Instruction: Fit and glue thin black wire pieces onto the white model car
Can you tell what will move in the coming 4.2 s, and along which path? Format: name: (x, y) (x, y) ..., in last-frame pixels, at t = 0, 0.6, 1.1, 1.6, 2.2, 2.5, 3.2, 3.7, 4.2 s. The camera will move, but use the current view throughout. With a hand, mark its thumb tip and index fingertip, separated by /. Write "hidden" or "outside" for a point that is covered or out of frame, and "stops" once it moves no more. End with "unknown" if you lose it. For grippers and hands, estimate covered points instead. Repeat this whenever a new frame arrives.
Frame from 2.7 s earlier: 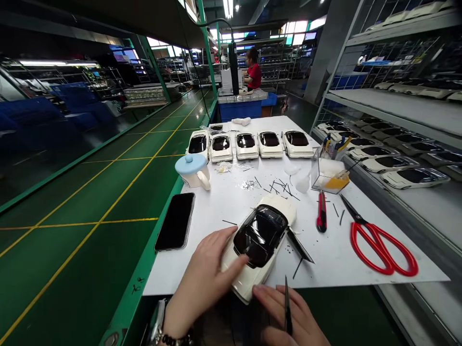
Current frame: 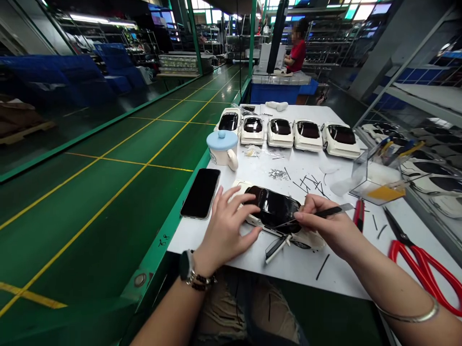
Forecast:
black tweezers: (317, 215) (354, 205) (309, 170) (302, 164) (304, 165) (313, 163) (316, 211) (316, 212) (323, 214)
thin black wire piece: hidden hidden hidden (289, 235) (289, 236) (286, 232) (276, 215) stops
left hand: (256, 224)/(258, 212) (267, 229)/(274, 230) (280, 225)/(283, 230) (281, 228)/(287, 231) (282, 229)/(288, 232) (280, 229)/(286, 230) (271, 211)/(273, 211) stops
right hand: (295, 213)/(310, 220) (334, 203)/(340, 206) (292, 170)/(301, 173) (288, 164)/(296, 168) (290, 165)/(297, 167) (296, 160)/(309, 164) (309, 202)/(321, 214) (306, 202)/(318, 213) (313, 212)/(322, 215)

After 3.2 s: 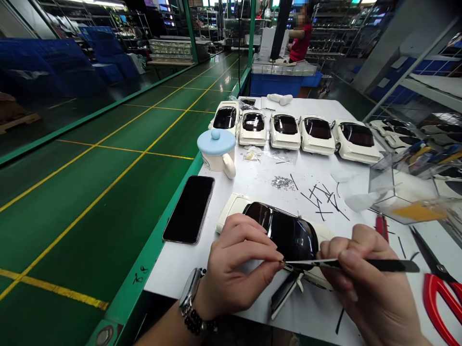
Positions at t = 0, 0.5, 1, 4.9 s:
black tweezers: (352, 263) (351, 264) (365, 274) hidden
thin black wire piece: (290, 264) (291, 263) (291, 261) (269, 271)
left hand: (284, 259)/(287, 261) (285, 260)/(289, 262) (284, 260)/(286, 262) (261, 293)/(261, 321)
right hand: (341, 250)/(359, 268) (336, 247)/(352, 264) (351, 270)/(363, 273) unknown

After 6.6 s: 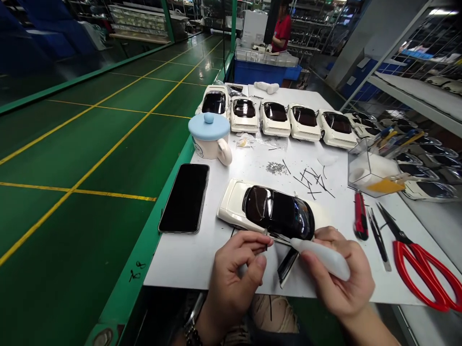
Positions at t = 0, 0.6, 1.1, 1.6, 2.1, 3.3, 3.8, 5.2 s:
black tweezers: (378, 237) (378, 237) (378, 237) (378, 237) (378, 237) hidden (340, 231) (335, 238)
small white glue bottle: (323, 258) (315, 259) (316, 260) (317, 260) (387, 174) (346, 184) stops
thin black wire piece: (267, 246) (267, 247) (268, 247) (268, 246) (268, 248) (271, 249) (283, 238) (285, 235)
left hand: (263, 255)/(263, 288) (264, 256)/(263, 288) (265, 256)/(263, 288) (265, 258)/(263, 287) (264, 256)/(264, 287) (267, 264)/(265, 290) (270, 278)/(267, 299) (266, 225)/(267, 208)
right hand: (306, 254)/(318, 258) (301, 254)/(306, 256) (299, 254)/(304, 255) (304, 260)/(311, 261) (366, 185)/(387, 189) unknown

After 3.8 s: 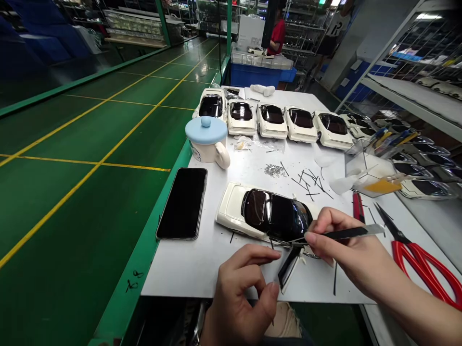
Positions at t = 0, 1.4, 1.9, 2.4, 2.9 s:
black tweezers: (341, 235) (342, 247) (351, 257) (344, 254) (344, 254)
left hand: (272, 285)/(269, 307) (266, 229)/(267, 212) stops
right hand: (305, 232)/(319, 237) (303, 239)/(316, 242) (306, 244)/(319, 249) (303, 240)/(316, 247) (302, 240)/(314, 246)

